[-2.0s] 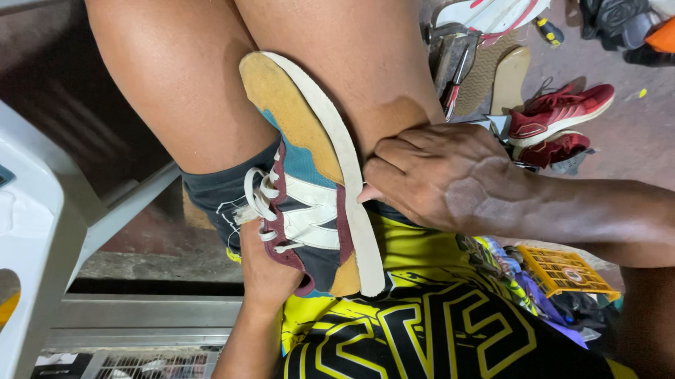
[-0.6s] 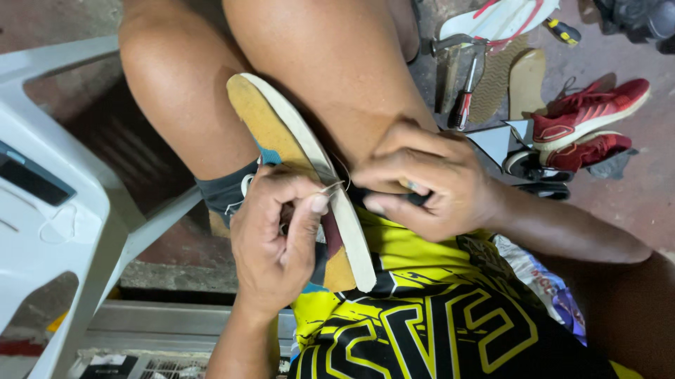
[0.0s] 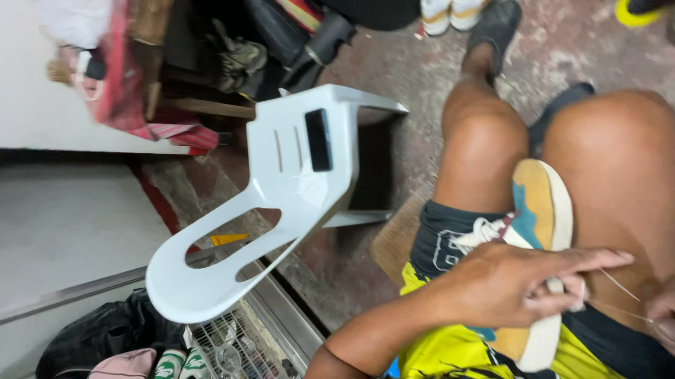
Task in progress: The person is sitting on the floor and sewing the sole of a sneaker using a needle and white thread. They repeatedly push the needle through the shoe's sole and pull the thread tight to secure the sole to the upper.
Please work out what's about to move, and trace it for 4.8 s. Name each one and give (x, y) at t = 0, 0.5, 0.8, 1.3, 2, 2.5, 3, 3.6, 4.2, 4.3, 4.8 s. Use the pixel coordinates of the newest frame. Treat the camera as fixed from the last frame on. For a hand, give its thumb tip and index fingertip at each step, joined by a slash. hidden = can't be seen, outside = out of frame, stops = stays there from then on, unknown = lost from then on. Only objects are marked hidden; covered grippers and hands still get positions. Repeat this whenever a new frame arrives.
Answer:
multicolored sneaker: (533, 237) (533, 237) (533, 237) (533, 237) (518, 236) (501, 243) (489, 243) (481, 247) (474, 252) (503, 233) (464, 252)
wooden-handled stitching awl: hidden hidden hidden (586, 292) (556, 277) (549, 290) (539, 290) (547, 278) (504, 281) (523, 279) outside
white thread: (622, 287) (611, 259) outside (643, 206) (591, 208) (576, 209) (554, 206) (526, 210) (494, 214) (502, 222) (628, 251)
left hand: (573, 306)/(617, 249) (607, 321)/(622, 223) (604, 342)/(614, 255) (475, 277)/(495, 269) (397, 265)/(373, 286) (433, 294)/(443, 275) (435, 273)/(436, 255) (459, 305)/(462, 270) (439, 300)/(452, 298) (434, 286)/(463, 270) (406, 281)/(420, 253)
right hand: (585, 301)/(582, 279) (534, 243)/(535, 212) (552, 259)/(555, 221) (584, 291)/(580, 248) (492, 292)/(533, 233) (510, 301)/(557, 229) (508, 297)/(520, 256) (514, 274)/(531, 280) (484, 262)/(508, 269) (498, 259)/(518, 269) outside

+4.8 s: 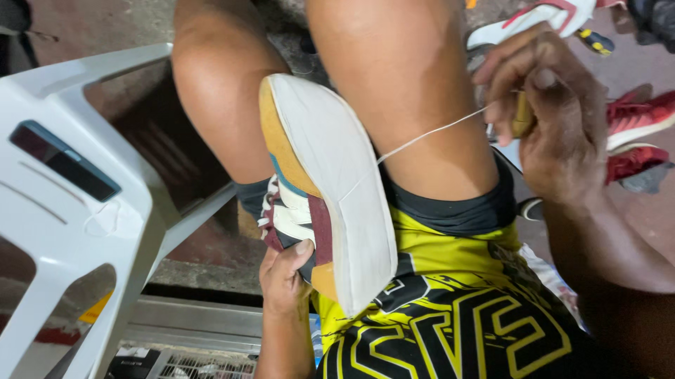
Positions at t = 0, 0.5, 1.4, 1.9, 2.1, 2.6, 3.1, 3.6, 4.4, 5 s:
multicolored sneaker: (325, 197) (337, 205) (332, 185) (325, 174) (321, 171) (321, 168) (325, 171) (325, 172) (354, 178) (356, 184)
wooden-handled stitching awl: (520, 108) (360, 205) (381, 181) (377, 173) hidden hidden hidden hidden hidden hidden
white thread: (432, 132) (374, 173) (374, 173) hidden hidden hidden hidden hidden (266, 250) (204, 271)
left hand: (301, 248)/(302, 211) (305, 251)/(311, 205) (372, 234)/(353, 209) (368, 223)/(359, 206) (372, 221)/(356, 203) (373, 211)/(358, 200) (370, 205)/(354, 198) (372, 205)/(357, 200) (292, 253)/(258, 227) (279, 260)/(229, 232)
right hand: (528, 82)/(496, 107) (399, 213)/(366, 197) (413, 185)/(387, 171) (407, 177)/(383, 166) (423, 180)/(382, 166) (394, 175)/(375, 165) (388, 181)/(374, 168) (380, 174)/(389, 163) (414, 148)/(417, 152) (418, 149)/(423, 154)

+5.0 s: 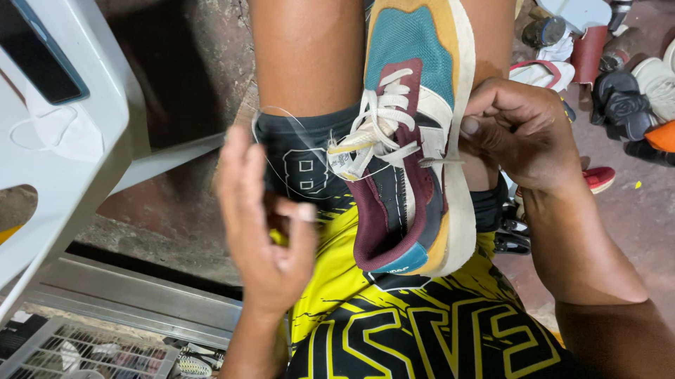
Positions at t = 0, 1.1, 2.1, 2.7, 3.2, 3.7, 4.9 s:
multicolored sneaker: (411, 137) (405, 118) (389, 126) (394, 117) (397, 120) (388, 109) (388, 109)
wooden-handled stitching awl: hidden hidden hidden hidden (442, 137) hidden (512, 186)
white thread: (276, 158) (336, 196) hidden hidden (430, 137) (429, 132) (468, 160)
left hand: (299, 203)/(257, 151) (296, 205)/(310, 218) (358, 160)/(362, 141) (360, 170)/(360, 147) (362, 174)/(363, 152) (294, 180)/(290, 167) (430, 176)/(448, 110)
right hand: (469, 123)/(468, 133) (444, 137)/(442, 138) (434, 151)/(425, 140) (439, 163)/(431, 140) (431, 156)/(491, 140) (452, 149)/(491, 145) (480, 208)/(483, 207)

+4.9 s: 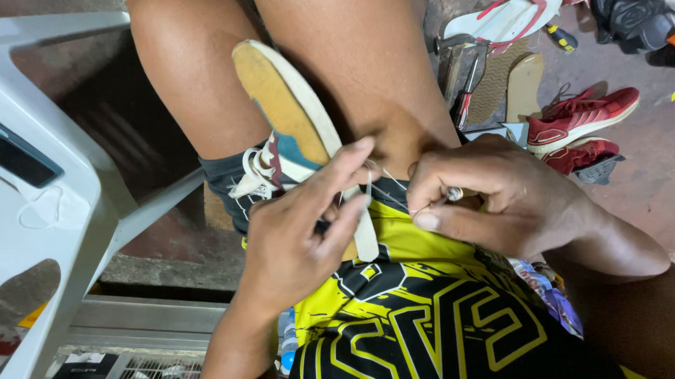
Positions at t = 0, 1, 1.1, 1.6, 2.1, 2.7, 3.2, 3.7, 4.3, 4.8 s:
multicolored sneaker: (298, 153) (298, 153) (298, 153) (316, 164) (319, 158) (311, 170) (313, 168) (313, 163) (315, 155) (299, 175)
wooden-handled stitching awl: (451, 194) (383, 199) (392, 190) (403, 161) (399, 149) (408, 135) (432, 139) (332, 203) (367, 153) (505, 94)
white thread: (388, 184) (350, 106) (349, 104) (351, 112) (348, 100) (335, 106) (374, 136) (302, 191) (323, 152) (341, 119)
left hand: (360, 205)/(350, 142) (373, 215)/(338, 161) (310, 239)/(305, 228) (309, 216)/(313, 205) (253, 238)/(255, 246) (305, 217)/(311, 206) (301, 214)/(294, 216) (326, 216)/(332, 208) (358, 254)/(330, 196) (273, 235)/(277, 187)
right hand: (423, 222)/(425, 222) (405, 188)/(388, 157) (406, 166)/(389, 133) (355, 205)/(363, 123) (352, 177)/(359, 107) (400, 152)/(369, 95) (404, 151)/(416, 150) (321, 186)/(342, 180) (337, 159)/(354, 157) (497, 60)/(464, 60)

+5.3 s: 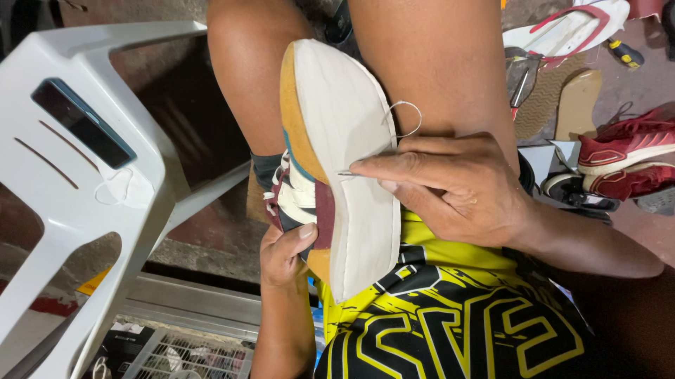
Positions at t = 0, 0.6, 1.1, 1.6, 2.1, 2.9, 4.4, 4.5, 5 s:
multicolored sneaker: (332, 174) (334, 158) (335, 149) (339, 146) (335, 138) (364, 142) (342, 155) (343, 155) (350, 151)
wooden-handled stitching awl: (353, 174) (372, 152) (372, 150) hidden hidden hidden hidden hidden hidden
left hand: (305, 230)/(310, 183) (346, 217)/(339, 173) (369, 205)/(362, 182) (369, 204)/(366, 186) (368, 194)/(359, 170) (313, 212)/(285, 190) (330, 163)/(332, 135) (332, 163)/(334, 134) (348, 176)/(336, 142)
right hand: (386, 178)/(359, 160) (412, 164)/(382, 144) (398, 151)/(380, 138) (420, 156)/(389, 141) (386, 141)/(390, 139) (416, 130)/(416, 130) (393, 154)/(383, 135) (392, 152)/(385, 134) (393, 147)/(404, 135)

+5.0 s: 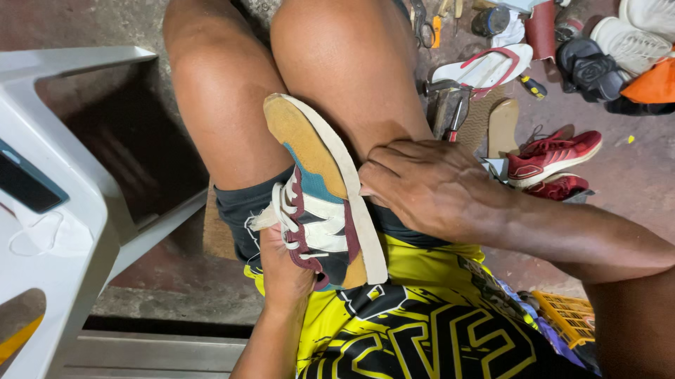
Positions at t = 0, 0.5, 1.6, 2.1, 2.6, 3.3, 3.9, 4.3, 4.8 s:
multicolored sneaker: (327, 197) (325, 197) (341, 177) (341, 177) (341, 177) (341, 177) (332, 204) (333, 198) (332, 197)
wooden-handled stitching awl: hidden (380, 169) (413, 202) (436, 180) (413, 191) (384, 205) (406, 181) (398, 169) (403, 175)
white thread: hidden (370, 174) (377, 173) (380, 180) (380, 188) (350, 105) (357, 121) (344, 113) (337, 111)
left hand: (324, 220)/(310, 185) (321, 223)/(317, 195) (367, 186)/(364, 180) (326, 207)/(327, 162) (399, 228)/(367, 144) (351, 234)/(339, 203) (315, 237)/(320, 227) (257, 277)/(254, 308) (313, 257)/(322, 233)
right hand: (370, 194)/(379, 182) (374, 186)/(423, 162) (392, 228)/(408, 191) (402, 203)/(405, 202) (390, 179)/(395, 167) (395, 192)/(382, 162) (355, 217)/(368, 144) (349, 208)/(360, 137) (370, 216)/(377, 115)

